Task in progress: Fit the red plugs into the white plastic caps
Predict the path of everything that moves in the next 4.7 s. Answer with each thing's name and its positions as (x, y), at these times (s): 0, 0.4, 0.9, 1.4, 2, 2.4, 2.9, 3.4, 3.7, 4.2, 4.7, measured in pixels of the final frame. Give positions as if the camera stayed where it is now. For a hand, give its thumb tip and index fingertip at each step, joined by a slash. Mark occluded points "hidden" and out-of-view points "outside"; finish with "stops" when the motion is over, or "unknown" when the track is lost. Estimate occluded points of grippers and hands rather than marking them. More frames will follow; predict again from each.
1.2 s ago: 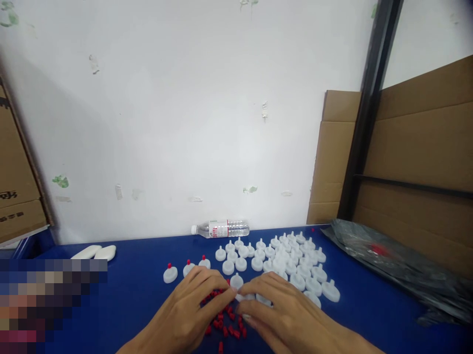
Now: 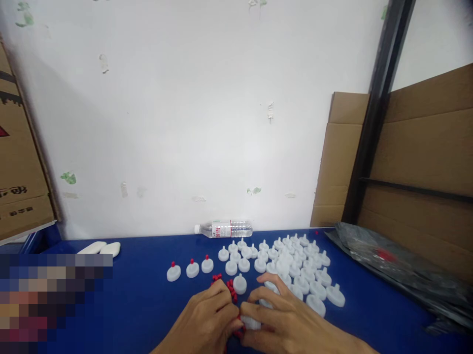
white plastic spout cap: (251, 321) (250, 326) (240, 295) (208, 288) (177, 282) (159, 278) stops
white plastic spout cap: (260, 265) (260, 265) (260, 265) (260, 265) (257, 274) (265, 281) (261, 285) (260, 286) (256, 288) (256, 299) (255, 308)
small red plug: hidden hidden hidden hidden hidden hidden hidden hidden (217, 276) (230, 283) (239, 305)
left hand: (237, 310)/(234, 338) (241, 317)/(234, 341) (224, 296)/(227, 315) (154, 260)/(154, 274) (195, 262)/(196, 276) (205, 280)/(217, 272) (205, 279)/(209, 285) (200, 284)/(201, 292) (215, 274)/(223, 278) (227, 283)/(236, 286) (241, 305)/(246, 310)
right hand: (248, 329)/(241, 339) (248, 334)/(257, 347) (248, 321)/(233, 315) (263, 284)/(253, 264) (261, 285)/(251, 279) (262, 291)/(255, 280) (262, 294)/(249, 296) (261, 300)/(245, 297) (266, 301)/(247, 303) (256, 312)/(247, 316) (253, 321)/(244, 324)

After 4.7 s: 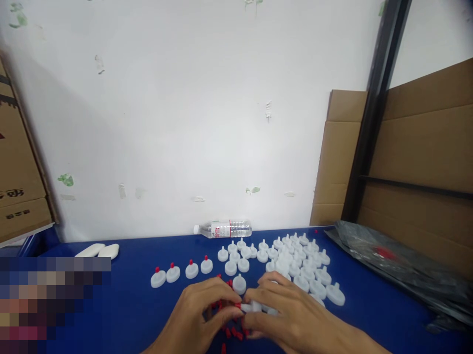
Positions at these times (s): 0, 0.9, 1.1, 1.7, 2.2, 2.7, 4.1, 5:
white plastic spout cap: (254, 309) (248, 304) (212, 274) hidden hidden hidden (175, 302) (175, 302)
white plastic spout cap: (239, 285) (239, 285) (239, 285) (246, 288) (246, 289) (250, 288) (252, 303) (248, 301)
small red plug: (238, 306) (235, 299) hidden hidden hidden hidden (175, 291) (175, 291)
left hand: (240, 306)/(245, 310) (231, 297)/(234, 313) (201, 268)/(197, 287) (190, 274)/(190, 280) (194, 279)/(222, 275) (201, 278)/(205, 284) (232, 302)/(254, 297) (228, 300)/(243, 301)
right hand: (252, 321)/(243, 325) (246, 323)/(237, 317) (250, 323)/(231, 283) (249, 320)/(239, 292) (249, 318)/(239, 289) (254, 309)/(240, 293) (261, 310)/(244, 293) (256, 311)/(242, 290)

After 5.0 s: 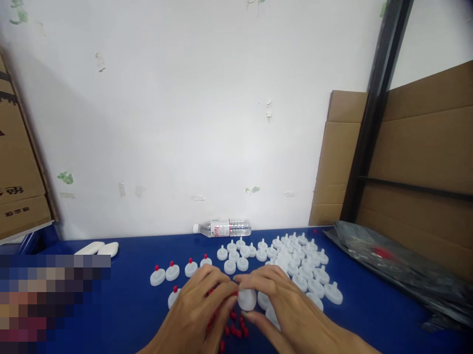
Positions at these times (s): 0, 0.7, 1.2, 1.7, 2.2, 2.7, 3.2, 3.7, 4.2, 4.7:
white plastic spout cap: (247, 299) (194, 284) hidden hidden hidden (188, 288) stops
white plastic spout cap: (264, 300) (264, 300) (264, 300) (264, 300) (258, 289) (240, 321) (225, 273) (201, 254) (175, 250) hidden
white plastic spout cap: hidden hidden (274, 321) (274, 321) (274, 321) (274, 321) (274, 321) (274, 321) (268, 320) (261, 319)
small red plug: (236, 293) hidden hidden hidden hidden (188, 279) stops
small red plug: hidden hidden hidden hidden hidden hidden (229, 290) (204, 264) hidden hidden
left hand: (228, 298)/(242, 300) (191, 275)/(191, 281) (204, 278)/(208, 284) (205, 280)/(211, 284) (209, 276)/(223, 267) (248, 336)/(251, 307) (229, 293)/(230, 262) (205, 264)/(206, 243) (185, 242)/(186, 242) (169, 260)/(163, 273)
right hand: (255, 309)/(241, 288) (255, 312)/(254, 317) (257, 283)/(249, 287) (262, 287)/(262, 289) (262, 287)/(257, 293) (255, 334)/(241, 327) (266, 293)/(252, 278) (257, 296)/(276, 314) (255, 313)/(274, 325) (257, 318)/(258, 317)

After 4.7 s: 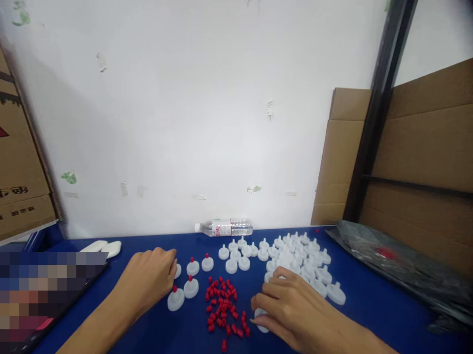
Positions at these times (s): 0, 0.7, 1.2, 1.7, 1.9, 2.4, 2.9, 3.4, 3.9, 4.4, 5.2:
white plastic spout cap: (262, 319) (261, 307) (257, 295) (255, 303) (255, 301) (255, 304) (255, 309) (249, 302) (210, 269) (206, 278) hidden
white plastic spout cap: (270, 278) (270, 278) (270, 278) (270, 278) (270, 278) (270, 278) (270, 278) (270, 278) (270, 278) (260, 277) (261, 292)
small red plug: hidden hidden hidden hidden (237, 299) (239, 304) (241, 309) (238, 305) hidden hidden hidden
left hand: (171, 259)/(165, 272) (203, 276)/(210, 276) (215, 276)/(222, 276) (233, 305)/(246, 302) (229, 300)/(243, 298) (232, 303)/(243, 300) (232, 308)/(243, 311) (225, 303)/(240, 302) (202, 263)/(209, 269) (200, 267)/(211, 265) (218, 274)/(226, 274)
right hand: (258, 318)/(259, 317) (260, 323)/(261, 308) (253, 312)/(246, 283) (249, 323)/(248, 294) (250, 319)/(246, 291) (251, 320)/(247, 289) (251, 326)/(245, 295) (252, 322)/(244, 284) (265, 280)/(264, 288) (257, 295)/(258, 290) (256, 311)/(252, 297)

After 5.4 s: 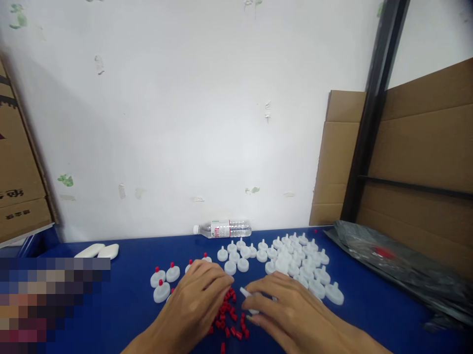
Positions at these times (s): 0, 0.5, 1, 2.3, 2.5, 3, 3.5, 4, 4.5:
white plastic spout cap: (252, 302) (250, 307) (252, 311) (252, 326) (251, 325) (215, 261) (209, 268) (210, 271) (212, 274)
white plastic spout cap: (242, 265) (242, 265) (242, 265) (242, 265) (242, 265) (242, 265) (242, 265) (243, 273) (244, 288)
small red plug: hidden hidden (243, 314) hidden hidden (203, 264) (203, 269) hidden hidden
left hand: (223, 284)/(237, 284) (228, 296)/(237, 309) (235, 310)/(248, 308) (242, 317)/(228, 338) (243, 320)/(226, 340) (206, 263)/(207, 271) (202, 268)/(205, 272) (201, 268)/(209, 269) (201, 272)/(213, 277)
right hand: (256, 316)/(243, 314) (254, 325)/(246, 326) (251, 329)/(249, 330) (247, 338)/(253, 346) (245, 334)/(248, 342) (251, 292)/(237, 268) (244, 300)/(234, 267) (247, 297)/(236, 272) (248, 302)/(234, 285)

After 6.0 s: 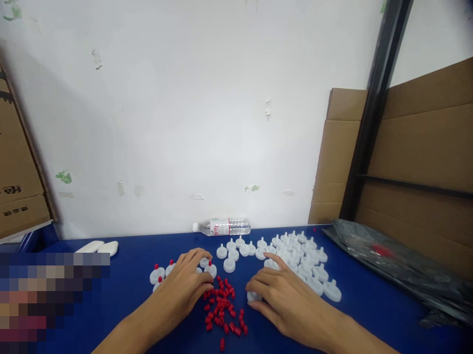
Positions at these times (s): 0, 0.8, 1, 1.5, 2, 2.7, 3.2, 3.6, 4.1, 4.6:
white plastic spout cap: (253, 296) (252, 286) (251, 286) (249, 305) (247, 305) (250, 307) (256, 317) (203, 245) (179, 252) hidden
small red plug: hidden hidden (224, 281) hidden hidden (237, 308) hidden hidden hidden hidden
left hand: (209, 280)/(212, 289) (208, 273)/(211, 277) (218, 279)/(224, 278) (230, 311)/(244, 306) (227, 299)/(244, 297) (230, 309)/(240, 314) (229, 313)/(249, 306) (172, 255)/(202, 243) (159, 256)/(180, 253) (182, 247)/(190, 249)
right hand: (253, 300)/(250, 302) (249, 294)/(244, 294) (251, 294)/(240, 298) (244, 320)/(239, 324) (246, 315)/(236, 303) (253, 334)/(245, 322) (259, 338)/(245, 340) (240, 280)/(233, 278) (236, 294)/(223, 272) (235, 286)/(223, 265)

